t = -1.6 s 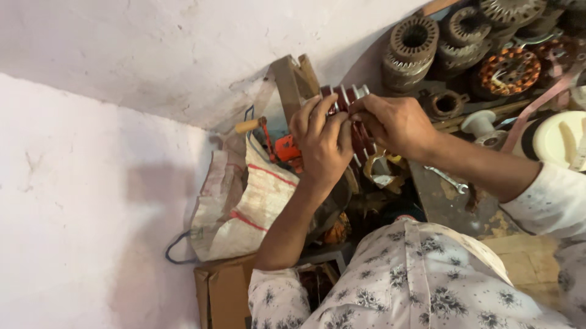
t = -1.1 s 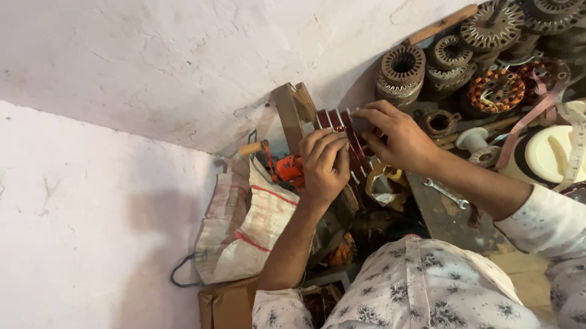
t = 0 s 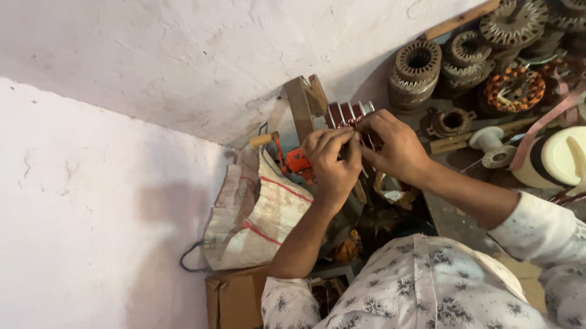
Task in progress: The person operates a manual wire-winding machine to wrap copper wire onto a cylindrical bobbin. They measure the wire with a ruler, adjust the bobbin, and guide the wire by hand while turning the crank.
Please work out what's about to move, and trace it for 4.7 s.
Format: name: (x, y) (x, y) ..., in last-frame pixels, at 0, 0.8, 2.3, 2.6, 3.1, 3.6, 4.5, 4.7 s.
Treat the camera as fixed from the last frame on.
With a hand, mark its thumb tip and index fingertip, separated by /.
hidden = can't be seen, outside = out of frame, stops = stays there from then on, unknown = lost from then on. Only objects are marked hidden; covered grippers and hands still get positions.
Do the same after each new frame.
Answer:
stepped bobbin with copper wire coils: (357, 133) (363, 139) (369, 138) (366, 134) (363, 132) (360, 136) stops
left hand: (357, 134)/(354, 133) (328, 149)/(309, 142) (299, 126)/(289, 121) (346, 146)/(339, 128) (363, 138)/(356, 134) (362, 142)/(361, 136) stops
right hand: (361, 143)/(362, 127) (363, 137)/(365, 129) (366, 139)/(376, 137) (379, 143)/(366, 134) (372, 122)/(364, 126) (381, 144)/(371, 134) (378, 156)/(372, 142) (384, 155)/(374, 145)

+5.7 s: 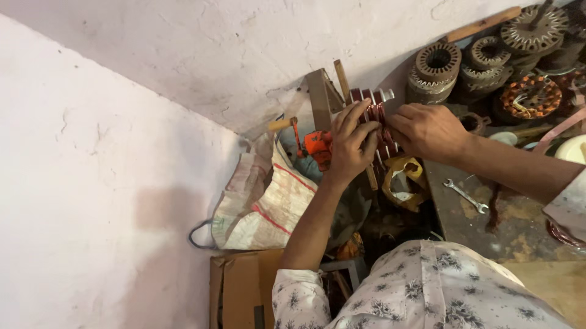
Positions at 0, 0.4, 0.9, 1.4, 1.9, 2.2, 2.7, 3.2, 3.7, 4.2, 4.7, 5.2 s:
left hand: (375, 131)/(376, 124) (377, 133)/(376, 126) (378, 124)/(369, 119) (461, 245)/(463, 225) (388, 143)/(386, 123) (379, 128)/(373, 101) (435, 239)/(448, 230) (424, 234)/(421, 229) (406, 226)/(411, 215) (404, 227)/(410, 216) (408, 228)/(418, 211) (408, 218)/(414, 207)
right hand: (395, 133)/(394, 123) (402, 133)/(397, 126) (413, 133)/(410, 123) (436, 235)/(430, 224) (411, 229)/(402, 222) (408, 233)/(399, 223) (420, 238)/(413, 234) (422, 231)/(418, 227) (426, 222)/(423, 216) (433, 222)/(430, 215) stops

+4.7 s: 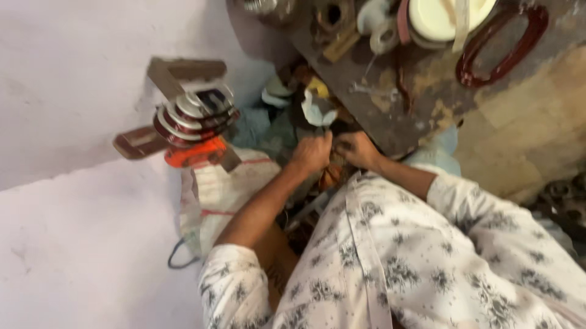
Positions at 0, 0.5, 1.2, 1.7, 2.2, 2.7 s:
stepped bobbin with copper wire coils: (194, 116) (194, 116) (197, 107) (203, 107) (200, 110) (248, 68)
small steel wrench: (374, 90) (374, 90) (374, 90) (374, 90) (377, 81) (345, 147)
left hand: (329, 153)/(328, 132) (322, 145)/(322, 131) (229, 143)/(184, 145) (206, 134)/(144, 115) (197, 157)/(151, 147) (300, 140)/(311, 136)
right hand: (333, 145)/(330, 139) (329, 148)/(326, 144) (318, 136)/(319, 126) (268, 144)/(257, 118) (366, 101)/(371, 79) (314, 146)/(310, 135)

